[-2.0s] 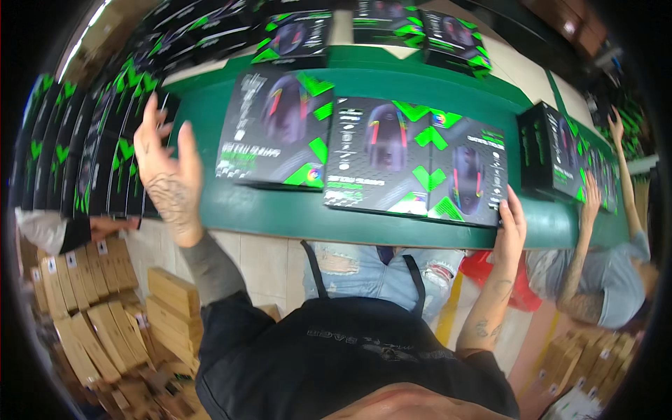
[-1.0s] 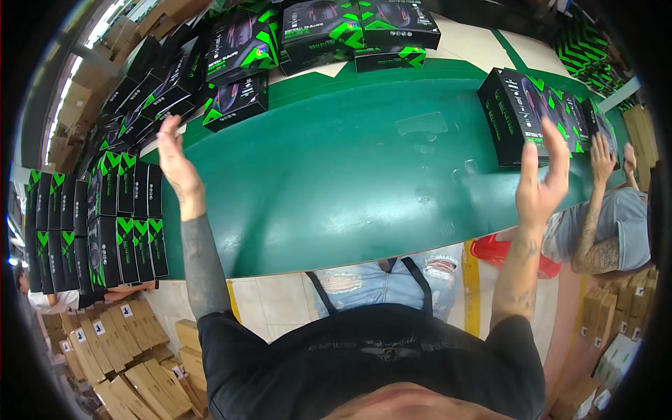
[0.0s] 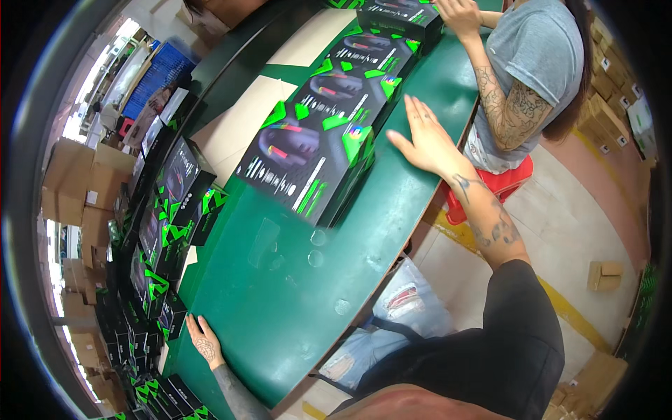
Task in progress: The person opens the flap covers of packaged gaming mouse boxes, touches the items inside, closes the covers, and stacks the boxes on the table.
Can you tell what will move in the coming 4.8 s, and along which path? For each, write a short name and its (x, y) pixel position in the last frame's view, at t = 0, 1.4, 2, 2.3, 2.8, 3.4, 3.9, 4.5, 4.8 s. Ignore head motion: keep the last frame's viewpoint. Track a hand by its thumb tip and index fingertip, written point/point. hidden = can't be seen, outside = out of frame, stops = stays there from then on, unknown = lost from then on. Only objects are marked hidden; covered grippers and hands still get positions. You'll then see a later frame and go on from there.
black and green mouse box: (299, 160) (299, 160) (299, 160) (299, 160) (299, 160) (237, 230) (211, 210) stops
black and green mouse box: hidden (321, 111) (303, 143) (303, 143) (303, 143) (298, 168) (275, 152) (260, 139) (267, 123)
black and green mouse box: hidden hidden (381, 41) (374, 40) (337, 64) (343, 98) (319, 89) stops
left hand: (200, 318)/(190, 314) (205, 309)/(195, 306) (207, 306)/(199, 303) (208, 306)/(200, 302) (210, 300)/(201, 297) (242, 310)/(241, 288) (319, 208)/(262, 183) (279, 184)/(219, 163) (282, 137)/(218, 124)
right hand: (392, 135)/(409, 99) (344, 114)/(363, 68) (393, 43)/(422, 34) (396, 25)/(409, 17) (384, 42)/(379, 41) (379, 75)/(365, 73) (371, 110)/(335, 75) (370, 70)/(371, 66) (374, 37)/(369, 38)

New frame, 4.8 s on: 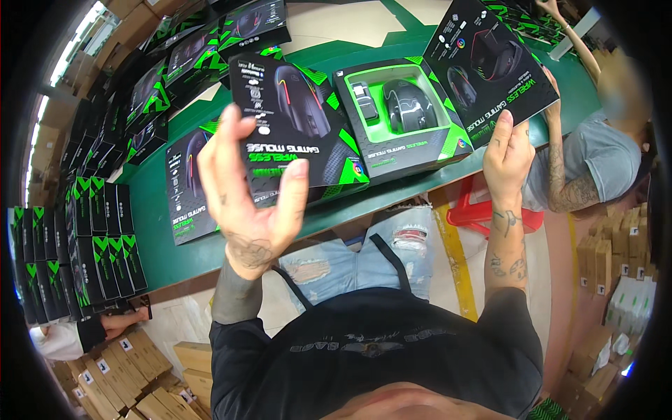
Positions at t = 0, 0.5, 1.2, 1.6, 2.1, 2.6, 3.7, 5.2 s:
black and green mouse box: (194, 184) (194, 184) (193, 178) (183, 190) (211, 179) (93, 109) hidden hidden
black and green mouse box: (297, 131) (277, 157) (277, 157) (277, 157) (306, 147) (152, 46) hidden hidden
black and green mouse box: (402, 115) (384, 115) (384, 115) (384, 115) (407, 114) outside hidden hidden
black and green mouse box: (444, 106) (444, 106) (444, 106) (444, 106) (444, 106) (444, 106) (404, 123) (391, 113)
left hand: (297, 163)/(232, 111) (310, 291)/(301, 281) (210, 226)/(179, 210) (261, 185)/(225, 147) (190, 210)/(184, 187) (73, 144)/(83, 129) (292, 212)/(275, 161) (317, 211)/(249, 148)
right hand: (504, 114)/(500, 107) (425, 185)/(428, 127) (342, 202)/(331, 141) (344, 194)/(340, 148) (456, 136)/(463, 117) outside (501, 102)/(498, 93) (386, 173)/(382, 127)

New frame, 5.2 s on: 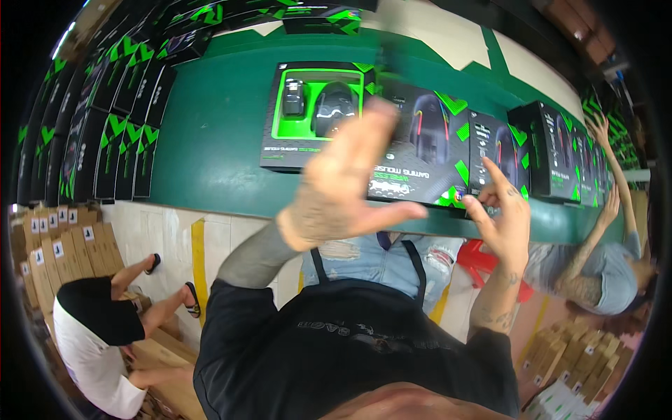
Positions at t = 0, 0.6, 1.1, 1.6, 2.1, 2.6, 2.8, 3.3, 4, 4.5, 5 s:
black and green mouse box: (317, 115) (306, 115) (209, 16) outside hidden hidden hidden hidden hidden hidden hidden
black and green mouse box: (422, 145) (422, 145) (351, 19) outside hidden hidden hidden hidden hidden hidden hidden
black and green mouse box: (500, 155) (488, 164) (482, 37) outside hidden hidden hidden hidden hidden hidden hidden
black and green mouse box: (554, 150) (554, 150) (554, 150) (554, 150) (554, 150) (499, 125) (478, 122) (347, 99) (305, 92) stops
black and green mouse box: hidden hidden hidden (583, 168) (583, 168) (539, 135) (522, 138) (457, 126) (434, 119) stops
black and green mouse box: hidden hidden hidden hidden (596, 171) (572, 148) (564, 154) (522, 146) (519, 166) (519, 166) (532, 164)
black and green mouse box: hidden hidden hidden hidden hidden (595, 162) (592, 164) (572, 154) (544, 185) (543, 183) (567, 196)
left hand: (417, 211)/(396, 115) (240, 115)/(222, 94) (158, 53)/(163, 35) (205, 64)/(193, 51) (362, 140)/(363, 105) (391, 135)/(385, 99) (407, 108)/(390, 84) (248, 128)/(265, 121) (428, 221)/(465, 154) (445, 204)/(471, 162) (501, 232)/(492, 124)
right hand: (467, 201)/(485, 161) (506, 205)/(518, 187) (505, 99)/(517, 78) (479, 183)/(493, 134) (592, 208)/(587, 210) (617, 201)/(608, 191) (615, 193)/(608, 184) (581, 186)/(575, 172) (524, 241)/(556, 198) (569, 221)/(572, 217) (589, 234)/(610, 218)

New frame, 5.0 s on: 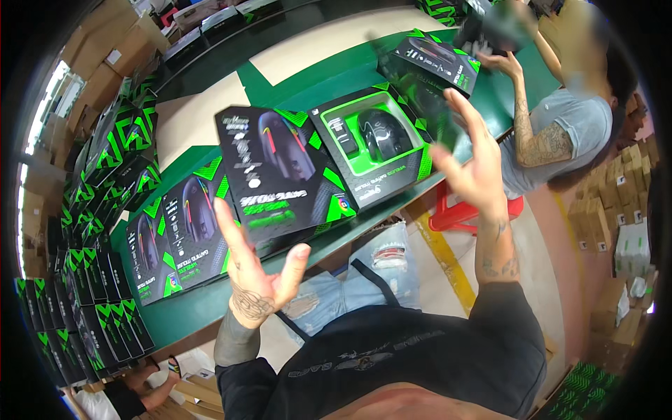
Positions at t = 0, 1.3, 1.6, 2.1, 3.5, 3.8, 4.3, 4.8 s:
black and green mouse box: (149, 252) (149, 252) (149, 252) (128, 262) (147, 241) (164, 162) (159, 133) (157, 126)
black and green mouse box: (196, 223) (191, 229) (197, 229) (199, 229) (193, 195) (216, 111) (204, 88) (204, 88)
black and green mouse box: (284, 173) (268, 164) (268, 164) hidden (259, 134) (270, 68) (264, 54) (264, 54)
black and green mouse box: (373, 142) (371, 143) (371, 143) (371, 143) (313, 82) (316, 35) (323, 28) (323, 28)
left hand: (305, 244)/(214, 196) (239, 254)/(186, 232) (194, 292)/(145, 254) (164, 290)/(113, 296) (146, 290)/(146, 272) (150, 202)/(153, 198) (145, 169)/(145, 172) (310, 149)/(290, 122)
right hand: (436, 142)/(453, 99) (270, 246)/(234, 164) (257, 205)/(262, 195) (269, 231)/(275, 227) (372, 83)/(367, 83) (364, 32)/(357, 44) (304, 79)/(314, 50) (518, 73)/(518, 79)

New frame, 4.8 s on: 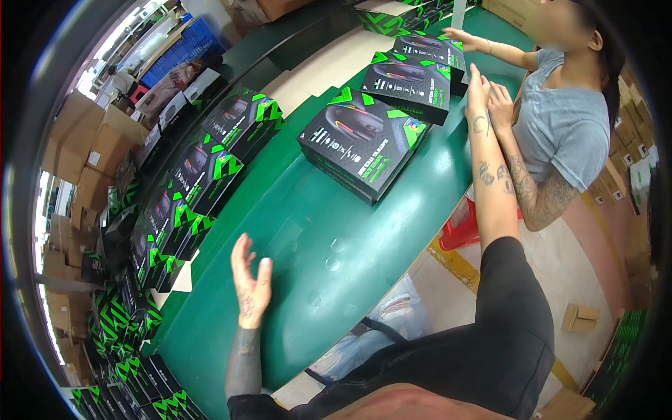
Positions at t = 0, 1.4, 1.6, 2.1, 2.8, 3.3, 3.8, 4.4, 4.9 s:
black and green mouse box: (362, 136) (362, 136) (362, 136) (362, 136) (362, 136) (224, 306) (218, 324) (106, 283) (115, 273)
black and green mouse box: (407, 82) (407, 82) (407, 82) (267, 248) (290, 275) (235, 320) (235, 320) (125, 231) (139, 233)
black and green mouse box: (430, 50) (430, 50) (351, 194) (337, 231) (343, 234) (343, 234) (376, 203) (168, 158) (170, 193)
left hand: (266, 261)/(241, 238) (260, 358)/(218, 329) (268, 348)/(229, 322) (262, 350)/(244, 353) (233, 373)/(199, 351) (291, 410)/(282, 417) (193, 358)/(185, 338) (108, 300)/(112, 292) (290, 347)/(252, 311)
right hand: (470, 69)/(473, 72) (358, 279)/(342, 239) (384, 225)/(393, 219) (349, 331)/(333, 298) (313, 343)/(282, 301) (228, 340)/(201, 306) (402, 198)/(405, 166) (209, 134)/(211, 103) (382, 296)/(346, 245)

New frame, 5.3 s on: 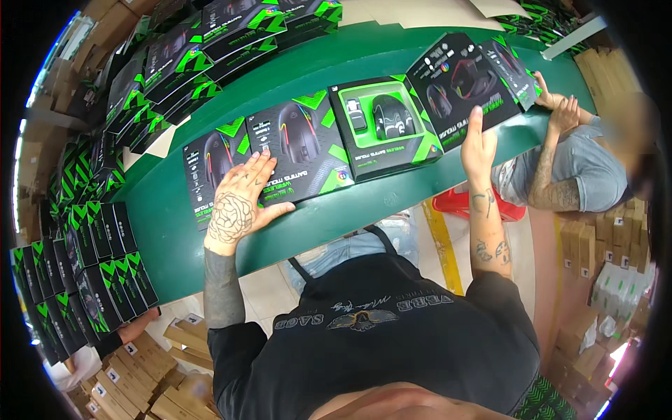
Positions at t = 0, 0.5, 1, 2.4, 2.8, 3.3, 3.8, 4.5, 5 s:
black and green mouse box: (215, 170) (215, 170) (215, 170) (134, 180) (97, 129) (121, 63) stops
black and green mouse box: (299, 147) (291, 145) (313, 145) (232, 131) (138, 54) stops
black and green mouse box: (384, 126) (382, 123) (382, 123) (327, 84) (198, 7) stops
black and green mouse box: (461, 83) (461, 83) (461, 83) (461, 83) (461, 83) (461, 83) (405, 109) (228, 155) (228, 155)
black and green mouse box: hidden (506, 72) (506, 72) (506, 72) (506, 72) (506, 72) (461, 79) (333, 134) (333, 134)
black and green mouse box: hidden hidden hidden (535, 59) (535, 59) (535, 59) (504, 60) (425, 117) (435, 119)
left hand: (289, 206)/(272, 158) (325, 190)/(299, 136) (235, 227)/(219, 174) (135, 218)/(125, 198) (90, 160)/(86, 167) outside (345, 153)/(322, 128) (311, 201)/(284, 136) (327, 204)/(314, 168)
right hand: (470, 110)/(462, 107) (339, 178)/(339, 122) (386, 119)/(385, 114) (364, 113)/(377, 72) (267, 77)/(270, 38) (555, 91)/(553, 89) (535, 77)/(524, 72) (455, 166)/(458, 120) (514, 126)/(518, 106)

